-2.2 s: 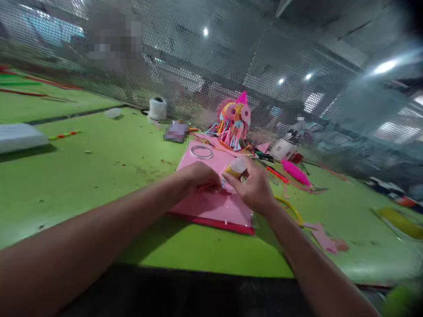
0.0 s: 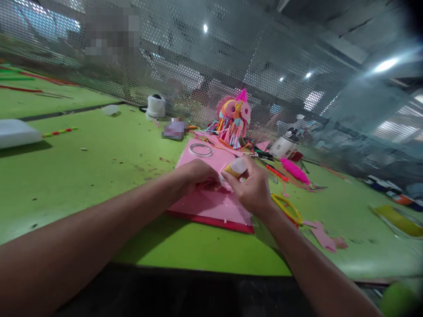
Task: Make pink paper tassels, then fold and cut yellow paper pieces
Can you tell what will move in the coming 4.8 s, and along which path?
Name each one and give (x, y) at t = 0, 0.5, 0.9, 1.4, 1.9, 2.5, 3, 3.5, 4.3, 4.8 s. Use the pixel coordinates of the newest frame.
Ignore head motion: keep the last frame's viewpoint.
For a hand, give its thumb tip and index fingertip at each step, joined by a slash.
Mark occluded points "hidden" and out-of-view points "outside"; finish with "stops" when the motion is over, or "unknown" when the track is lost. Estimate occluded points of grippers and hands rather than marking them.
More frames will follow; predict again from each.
white glue bottle with yellow label: (235, 169) (237, 167) (234, 169) (235, 167) (236, 168) (238, 169) (238, 166) (240, 171) (241, 173) (242, 177)
right hand: (223, 174)/(233, 173) (229, 170)/(237, 169) (223, 174)/(233, 172) (224, 171)/(234, 170) (224, 174)/(232, 170) (225, 173)/(233, 171) (226, 170)/(236, 168) (230, 179)/(235, 169) (235, 182)/(235, 169) (238, 187)/(240, 173)

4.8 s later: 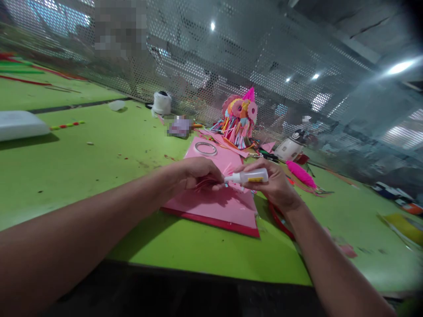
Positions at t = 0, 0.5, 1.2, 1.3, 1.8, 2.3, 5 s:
white glue bottle with yellow label: (249, 177) (252, 180) (244, 170) (244, 171) (241, 170) (244, 169) (259, 160)
left hand: (224, 182)/(225, 181) (223, 183)/(226, 182) (227, 186)/(230, 184) (226, 186)/(229, 184) (226, 187)/(230, 188) (226, 186)/(230, 186) (228, 182)/(229, 183)
right hand: (245, 187)/(247, 173) (247, 190)/(249, 176) (241, 171)/(244, 169) (241, 171)/(244, 170) (236, 168)/(241, 168) (238, 161)/(244, 166) (259, 152)/(260, 159)

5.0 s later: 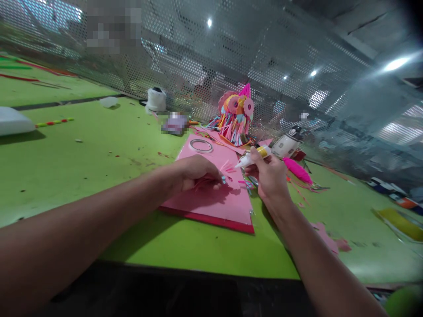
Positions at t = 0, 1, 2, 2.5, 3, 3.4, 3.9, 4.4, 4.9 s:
white glue bottle with yellow label: (254, 157) (270, 178) (270, 178) (270, 178) (270, 178) (270, 178) (270, 178) (266, 177) (262, 176)
left hand: (222, 179)/(223, 180) (222, 175)/(222, 178) (224, 178)/(224, 178) (225, 179)/(224, 180) (226, 179)/(227, 180) (224, 180)/(225, 179) (222, 180)/(224, 172) (224, 177)/(224, 170) (222, 177)/(220, 176)
right hand: (253, 148)/(255, 156) (225, 177)/(225, 181) (229, 169)/(228, 172) (225, 181)/(225, 178) (223, 177)/(229, 183) (223, 177)/(227, 182) (225, 178)/(230, 182) (231, 167)/(230, 181) (239, 168)/(238, 171)

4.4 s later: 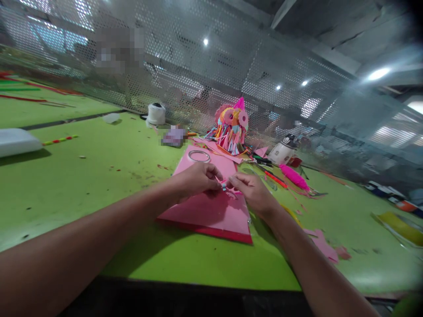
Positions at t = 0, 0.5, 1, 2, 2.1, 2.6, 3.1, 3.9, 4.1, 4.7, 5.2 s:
white glue bottle with yellow label: (262, 186) (259, 185) (258, 184) (245, 171) (245, 170) (243, 173) (238, 176) stops
pink paper cutout with tassels: (227, 187) (227, 186) (224, 187) (224, 187) (224, 187) (224, 188) (225, 187) (220, 178) (220, 178) (223, 185) (223, 184)
left hand: (222, 187)/(221, 180) (220, 187)/(218, 186) (207, 185)/(210, 186) (214, 190)/(214, 192) (214, 191)/(215, 193) (214, 192)/(216, 195) (218, 188)/(216, 191) (222, 187)/(221, 190) stops
right hand: (228, 178)/(227, 191) (236, 178)/(236, 181) (258, 188)/(259, 187) (252, 171)/(244, 168) (253, 171)/(244, 168) (251, 172)/(243, 170) (246, 177)/(241, 173) (229, 188)/(232, 177) (226, 188)/(231, 178) (225, 185)/(229, 182) (226, 183)/(230, 183)

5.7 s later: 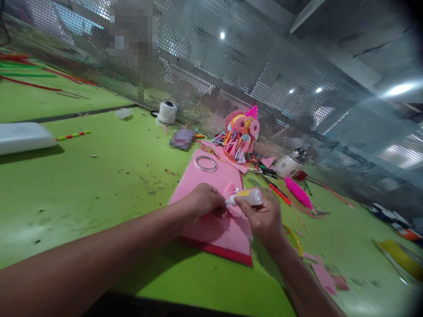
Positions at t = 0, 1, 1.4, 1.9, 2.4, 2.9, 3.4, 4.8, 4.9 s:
white glue bottle with yellow label: (246, 197) (245, 198) (245, 198) (245, 199) (261, 184) (265, 195) (270, 197) stops
left hand: (229, 204)/(230, 208) (230, 206)/(231, 208) (227, 204)/(231, 208) (230, 205)/(230, 209) (224, 202)/(225, 204) (226, 197)/(224, 198) (232, 206)/(227, 208) stops
right hand: (237, 199)/(239, 201) (235, 201)/(239, 203) (234, 201)/(239, 202) (234, 200)/(239, 199) (255, 183)/(256, 179) (265, 190)/(256, 187) (228, 204)/(228, 204) (234, 206)/(229, 204) (232, 207)/(228, 205)

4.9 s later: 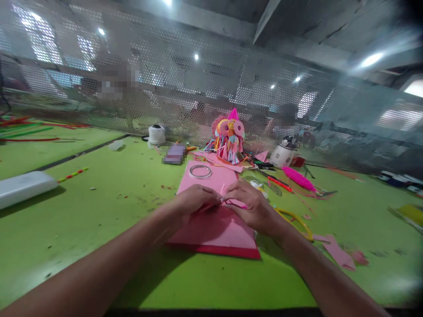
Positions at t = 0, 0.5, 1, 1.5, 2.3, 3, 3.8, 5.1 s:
pink paper cutout with tassels: (227, 200) (226, 201) (226, 198) (226, 198) (230, 200) (233, 196) (236, 192) (238, 190)
left hand: (223, 203)/(223, 204) (226, 206)/(224, 206) (229, 204)/(221, 199) (227, 201)/(222, 197) (223, 197)/(218, 194) (226, 196)/(225, 199) (217, 193)/(224, 186) (238, 192)/(237, 209)
right hand: (227, 205)/(222, 205) (227, 205)/(223, 208) (224, 206)/(224, 206) (225, 201)/(225, 205) (230, 197)/(224, 189) (230, 206)/(224, 176) (232, 207)/(231, 171) (252, 176)/(235, 183)

